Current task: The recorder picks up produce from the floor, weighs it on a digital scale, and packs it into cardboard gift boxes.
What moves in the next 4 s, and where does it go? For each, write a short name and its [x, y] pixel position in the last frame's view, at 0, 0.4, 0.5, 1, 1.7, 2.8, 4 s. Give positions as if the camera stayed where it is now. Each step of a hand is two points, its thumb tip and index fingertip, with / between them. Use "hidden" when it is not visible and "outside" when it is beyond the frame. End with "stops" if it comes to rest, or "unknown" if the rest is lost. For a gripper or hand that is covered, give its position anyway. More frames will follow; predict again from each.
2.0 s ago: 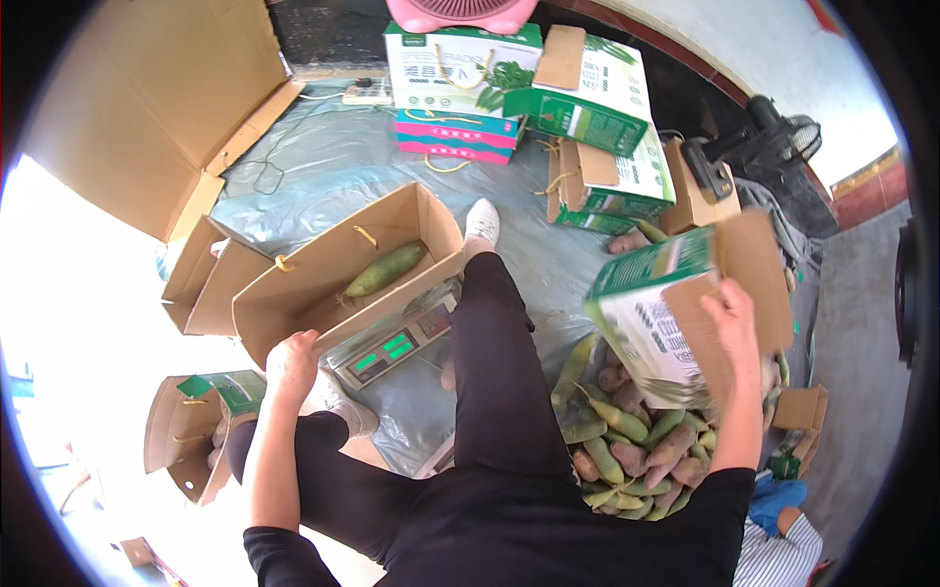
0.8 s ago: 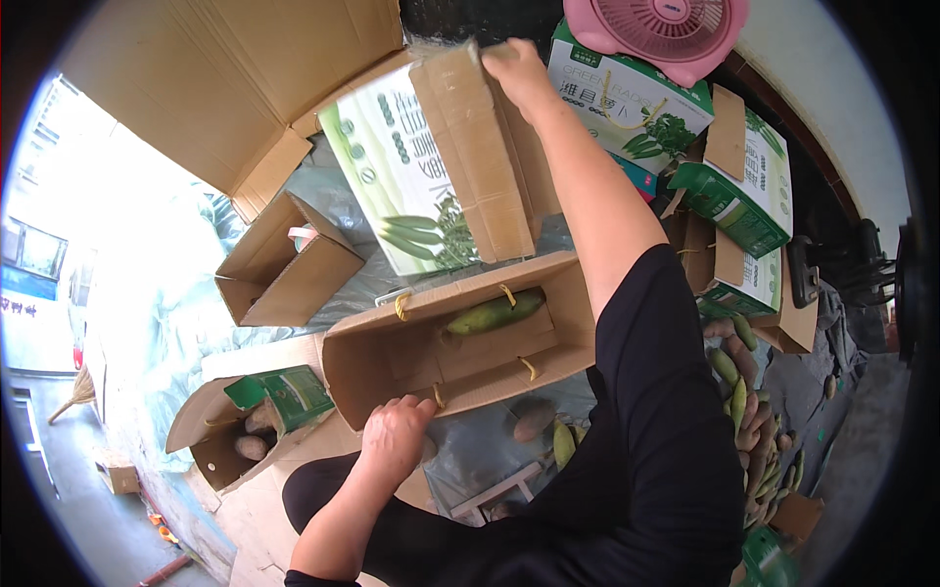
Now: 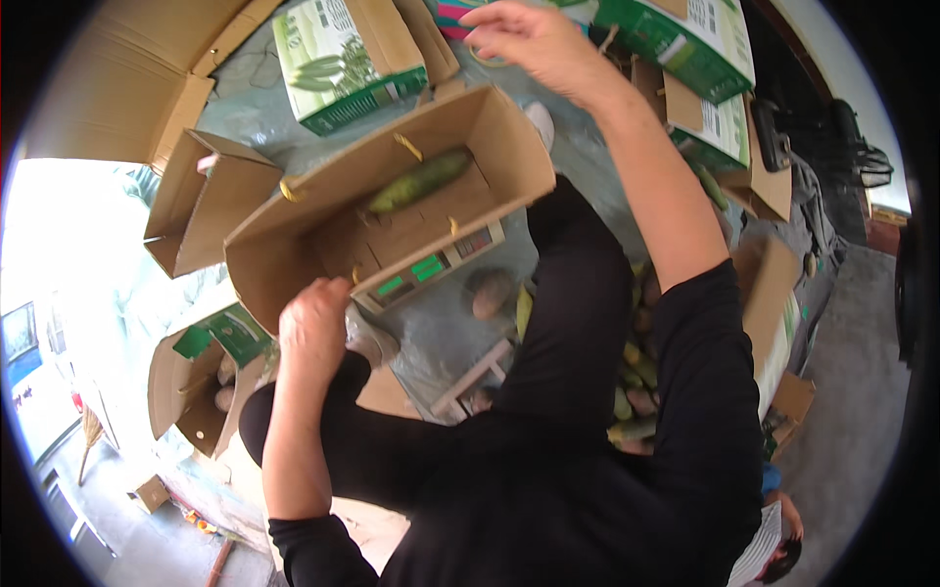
green and white cardboard gift box: [767, 316] [767, 316] [767, 316] [711, 274] [702, 253] [285, 6] [361, 96]
left hand: [336, 302]/[343, 297] [343, 300]/[343, 280] [340, 300]/[338, 281] [339, 300]/[339, 283] [340, 305]/[350, 291] [349, 317]/[358, 305] [344, 298]/[352, 286]
right hand: [486, 40]/[474, 28] [595, 247]/[592, 235] [580, 286]/[579, 276] [623, 206]/[615, 194] [722, 264]/[717, 248] outside [603, 91]/[602, 83]

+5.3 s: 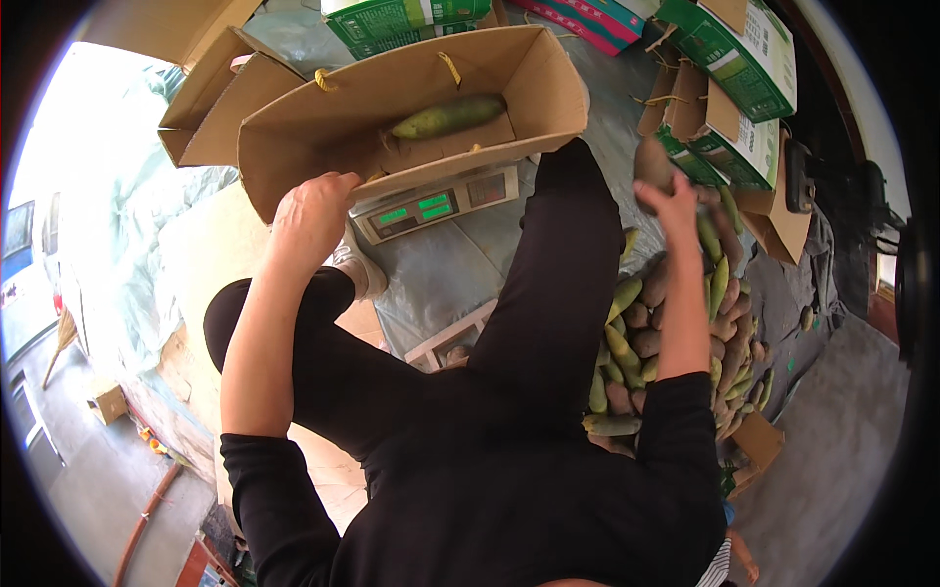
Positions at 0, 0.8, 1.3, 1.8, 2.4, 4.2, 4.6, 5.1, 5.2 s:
green radish: [630, 303] [630, 303] [630, 303] [607, 267] [652, 211] [434, 130] stops
large tapered green radish: [630, 264] [630, 264] [630, 264] [630, 264] hidden [587, 241] [593, 245] [641, 231] [653, 197]
left hand: [339, 199]/[357, 183] [346, 199]/[353, 180] [336, 200]/[344, 176] [336, 202]/[342, 182] [348, 202]/[359, 184] [335, 199]/[337, 175] [337, 199]/[341, 178] [349, 199]/[358, 181] [350, 202]/[358, 181]
right hand: [640, 187]/[661, 170] [489, 115]/[483, 85] [609, 243]/[623, 224] [590, 264]/[595, 275] [635, 237]/[648, 213] [561, 253]/[580, 255] [570, 257]/[575, 259] [617, 282]/[623, 259] [634, 269]/[647, 235]

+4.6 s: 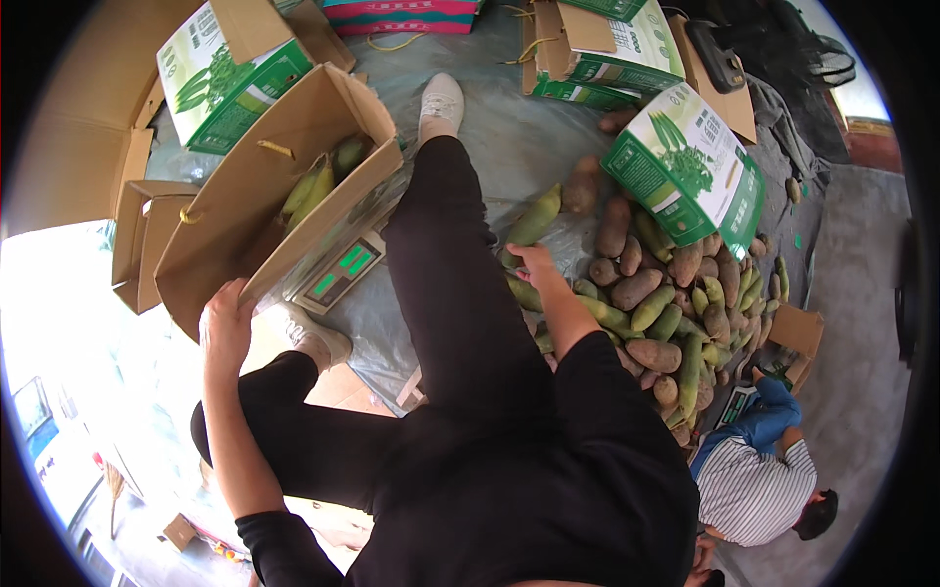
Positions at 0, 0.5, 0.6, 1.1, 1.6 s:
large tapered green radish: [533, 222] [555, 192] [543, 154] [263, 189] [294, 199]
right hand: [510, 246]/[519, 245] [546, 255]/[547, 228] [550, 238]/[551, 195] [353, 172]/[310, 147] [536, 175]/[532, 149]

